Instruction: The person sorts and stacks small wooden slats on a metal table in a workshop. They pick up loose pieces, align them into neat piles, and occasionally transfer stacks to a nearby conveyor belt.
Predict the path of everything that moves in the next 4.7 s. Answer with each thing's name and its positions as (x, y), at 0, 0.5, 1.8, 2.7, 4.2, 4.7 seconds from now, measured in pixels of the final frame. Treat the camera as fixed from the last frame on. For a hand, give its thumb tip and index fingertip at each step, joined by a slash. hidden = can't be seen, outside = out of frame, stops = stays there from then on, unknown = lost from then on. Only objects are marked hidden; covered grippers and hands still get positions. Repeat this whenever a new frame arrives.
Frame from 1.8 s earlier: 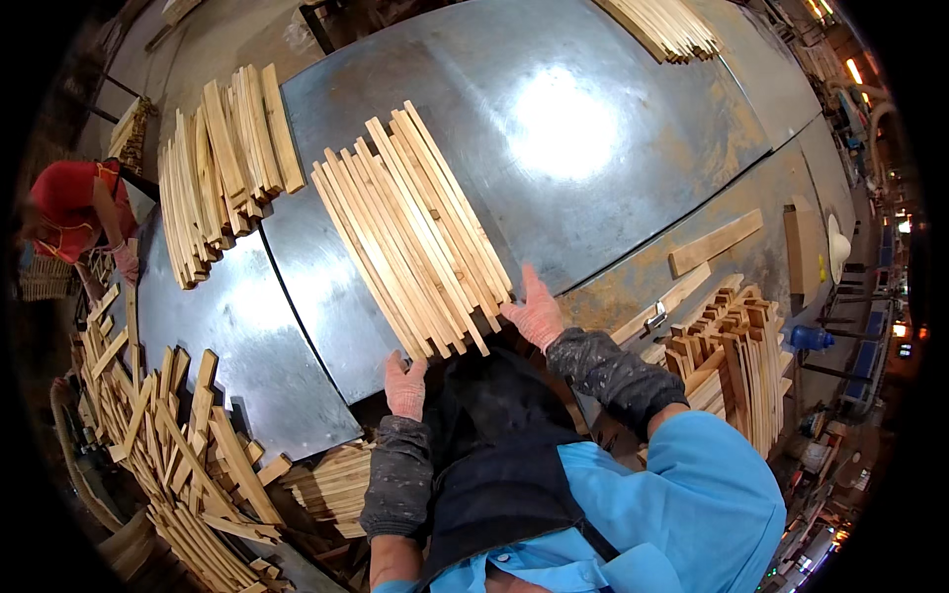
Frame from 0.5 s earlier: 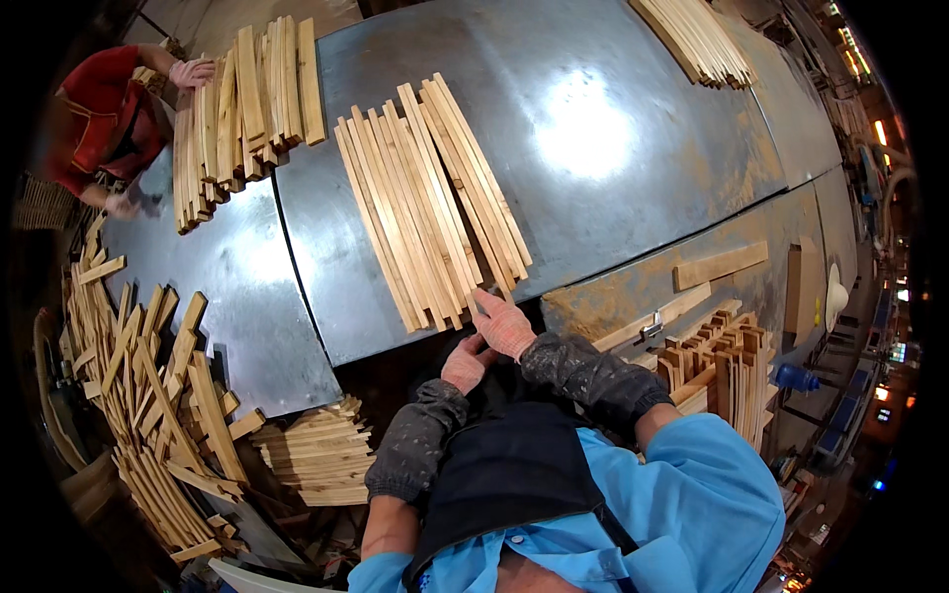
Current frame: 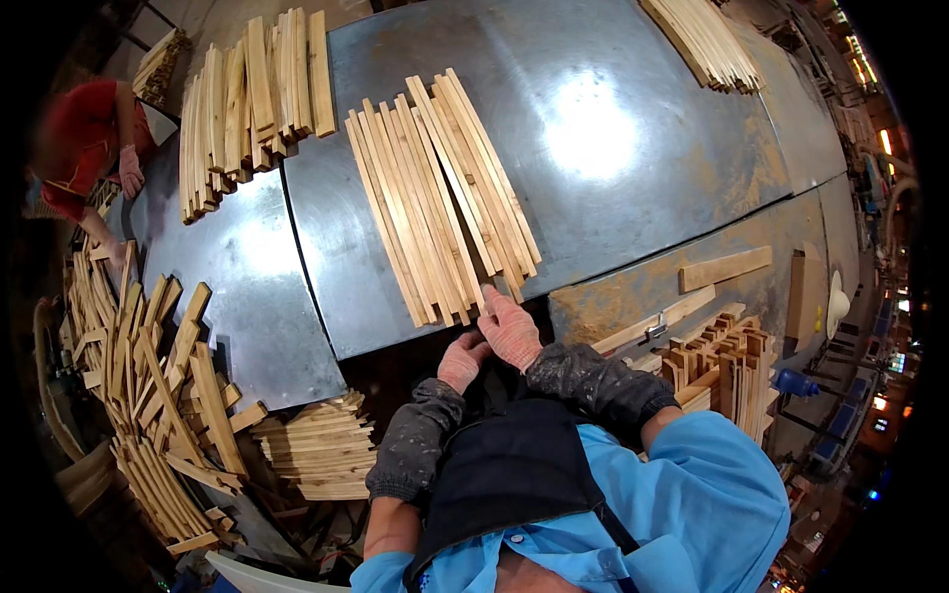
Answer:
single wooden slat: hidden hidden (414, 199) (328, 229) (362, 249) (360, 268)
left hand: (492, 345)/(489, 331) (462, 336)/(465, 323) (460, 273)/(438, 269) (371, 317)/(363, 309) (400, 336)/(396, 333) (398, 355)/(394, 351)
right hand: (482, 319)/(488, 292) (455, 339)/(452, 311) (457, 323)/(465, 289) (523, 216)/(537, 201) (459, 334)/(470, 304) (475, 315)/(486, 293)

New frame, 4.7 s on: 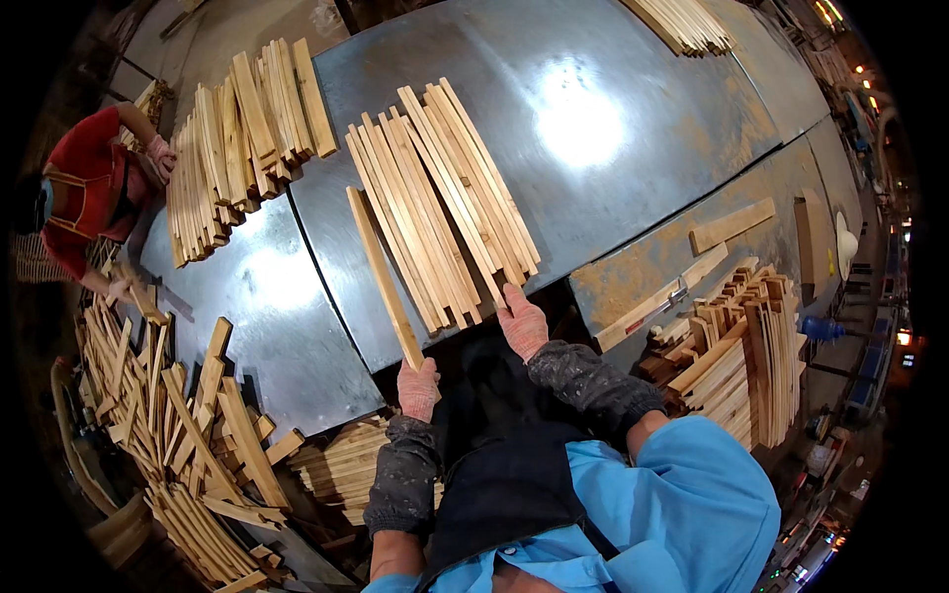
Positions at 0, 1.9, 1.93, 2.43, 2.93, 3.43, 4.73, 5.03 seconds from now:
large bundle of wooden slats: (443, 206) (435, 212) (435, 212) (438, 195) (436, 204) (347, 391) outside outside
single wooden slat: (383, 277) hidden hidden (147, 286) (147, 286) hidden hidden hidden
left hand: (431, 359)/(426, 357) (300, 407)/(305, 392) (326, 386)/(327, 375) (406, 249)/(369, 248) (435, 256)/(398, 249) (388, 435)/(346, 427) outside outside
right hand: (501, 308)/(508, 285) (480, 354)/(474, 330) (483, 341)/(478, 317) (486, 188)/(509, 176) (481, 197)/(495, 197) (400, 327)/(411, 292) outside outside

